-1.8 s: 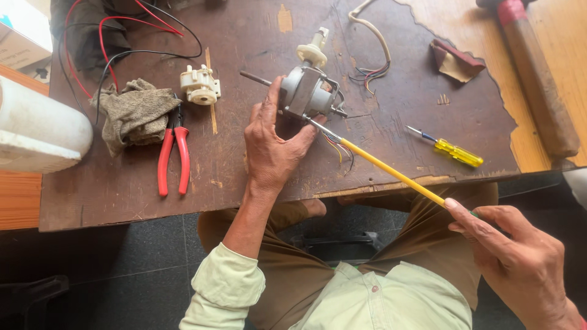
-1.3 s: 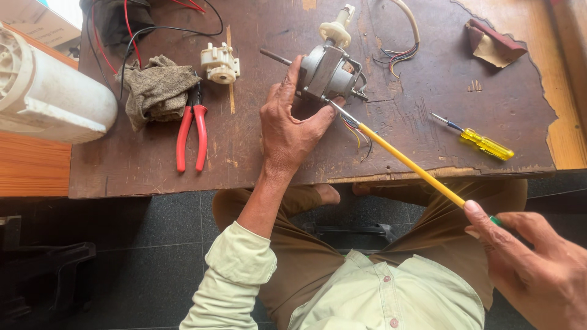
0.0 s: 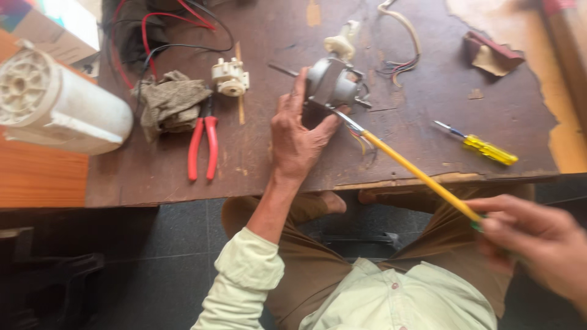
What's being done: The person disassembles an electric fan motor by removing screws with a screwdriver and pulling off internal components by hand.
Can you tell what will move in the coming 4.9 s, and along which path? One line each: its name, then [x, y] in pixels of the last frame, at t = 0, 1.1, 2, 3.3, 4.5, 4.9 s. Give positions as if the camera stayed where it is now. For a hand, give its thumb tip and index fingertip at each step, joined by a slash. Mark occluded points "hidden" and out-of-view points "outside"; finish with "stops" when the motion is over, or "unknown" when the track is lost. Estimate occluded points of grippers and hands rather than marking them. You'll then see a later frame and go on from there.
long screwdriver with yellow shaft and green handle: [436, 187] [431, 172] [432, 184] [451, 170] hidden [440, 177]
left hand: [349, 115]/[308, 65] [340, 114]/[303, 68] [342, 115]/[304, 63] [340, 119]/[301, 68] stops
right hand: [486, 224]/[467, 197] [495, 227]/[479, 191] [473, 223]/[471, 189] [511, 209]/[507, 192] unknown

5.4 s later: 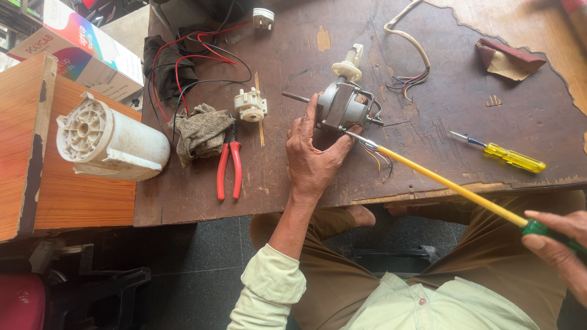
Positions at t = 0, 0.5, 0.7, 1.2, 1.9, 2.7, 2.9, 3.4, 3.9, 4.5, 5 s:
long screwdriver with yellow shaft and green handle: [470, 194] [458, 207] [471, 193] [485, 178] [488, 182] [479, 193] [482, 183] [482, 194] [485, 178] [487, 197] [498, 190]
right hand: [529, 242]/[529, 215] [510, 256]/[514, 226] [528, 235]/[534, 206] [558, 202]/[551, 203] [556, 218]/[562, 194] [540, 229]/[545, 208] [555, 213]/[550, 198] [558, 240]/[557, 220] [548, 224]/[551, 200] [550, 235]/[553, 212] [548, 233]/[567, 214]

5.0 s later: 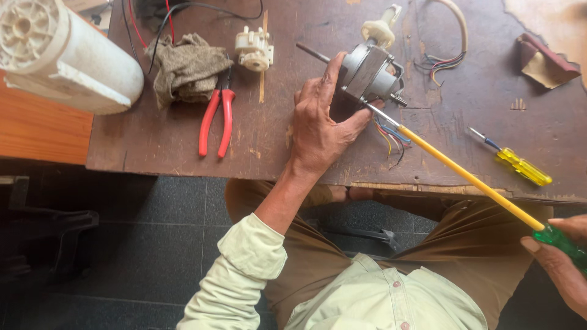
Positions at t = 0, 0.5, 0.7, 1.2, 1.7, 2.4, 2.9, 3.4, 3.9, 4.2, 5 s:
long screwdriver with yellow shaft and green handle: [486, 190] [483, 190] [484, 194] [478, 203] [488, 193] [488, 181] [486, 176] [478, 186] [489, 176] [496, 183] [482, 186]
right hand: [525, 238]/[544, 223] [530, 243]/[540, 223] [532, 252]/[542, 231] [523, 266]/[534, 241] [557, 252]/[548, 240] [533, 235]/[530, 230] [523, 232]/[522, 229] [536, 228]/[518, 235] [549, 224]/[561, 210] [560, 235]/[566, 219] [564, 241]/[555, 246]

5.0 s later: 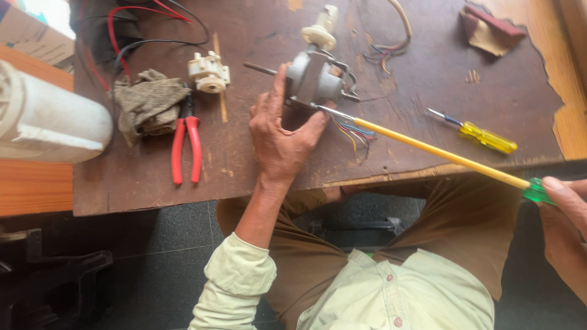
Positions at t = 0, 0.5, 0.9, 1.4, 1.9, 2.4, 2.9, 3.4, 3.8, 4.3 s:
long screwdriver with yellow shaft and green handle: [461, 161] [450, 168] [459, 160] [462, 155] [449, 163] [483, 150] [464, 156] [457, 166] [450, 169] [454, 163]
right hand: [547, 203]/[540, 208] [535, 226]/[535, 191] [541, 184]/[546, 185] [532, 186]/[525, 170] [519, 201]/[522, 184] [552, 185]/[553, 176] [525, 198]/[534, 179] [514, 222]/[516, 207] [509, 218]/[505, 215] [525, 214]/[523, 204]

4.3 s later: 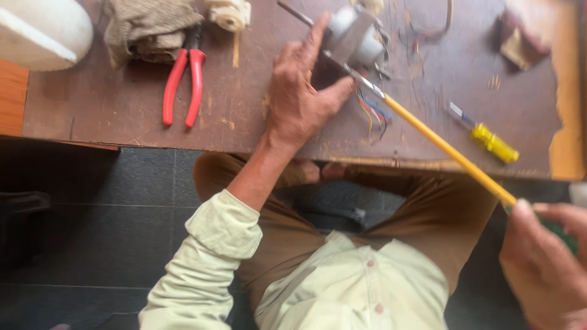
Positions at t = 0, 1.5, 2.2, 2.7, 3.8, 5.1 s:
long screwdriver with yellow shaft and green handle: [464, 162] [448, 161] [438, 158] [435, 174] [437, 158] [459, 144]
grey metal fan motor: [354, 38] [357, 31] [357, 35] [354, 37] [364, 29] [369, 44]
left hand: [356, 83]/[324, 13] [355, 83]/[326, 5] [360, 82]/[327, 6] [358, 84]/[326, 8] [353, 65]/outside [371, 21]/[387, 11]
right hand: [520, 223]/[524, 212] [486, 222]/[496, 190] [501, 226]/[495, 182] [478, 222]/[468, 203] [467, 222]/[475, 188] [496, 214]/[508, 178]

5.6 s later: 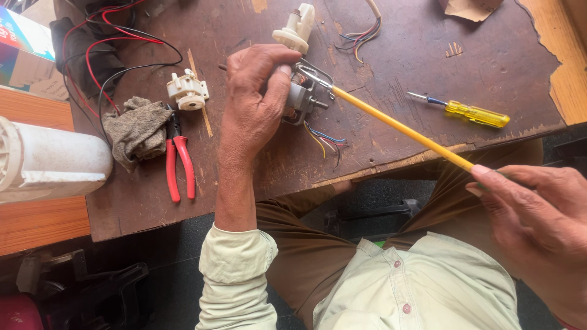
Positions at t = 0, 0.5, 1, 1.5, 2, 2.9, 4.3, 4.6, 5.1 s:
long screwdriver with yellow shaft and green handle: [422, 139] [427, 137] [432, 129] [449, 109] [463, 93] [461, 96] [487, 85] [478, 83] [464, 88]
grey metal fan motor: [290, 92] [295, 92] [294, 91] [341, 94] [323, 97] [293, 97] [332, 93] [290, 100] [300, 103]
left hand: [285, 70]/[298, 59] [294, 76]/[303, 63] [294, 77]/[304, 65] [354, 74]/[351, 71] [330, 72]/[329, 77] [274, 75]/[281, 52] [340, 87]/[343, 42] [278, 79]/[275, 39] [285, 78]/[289, 49]
right hand: [484, 198]/[480, 164] [489, 202]/[482, 164] [506, 194]/[497, 160] unknown

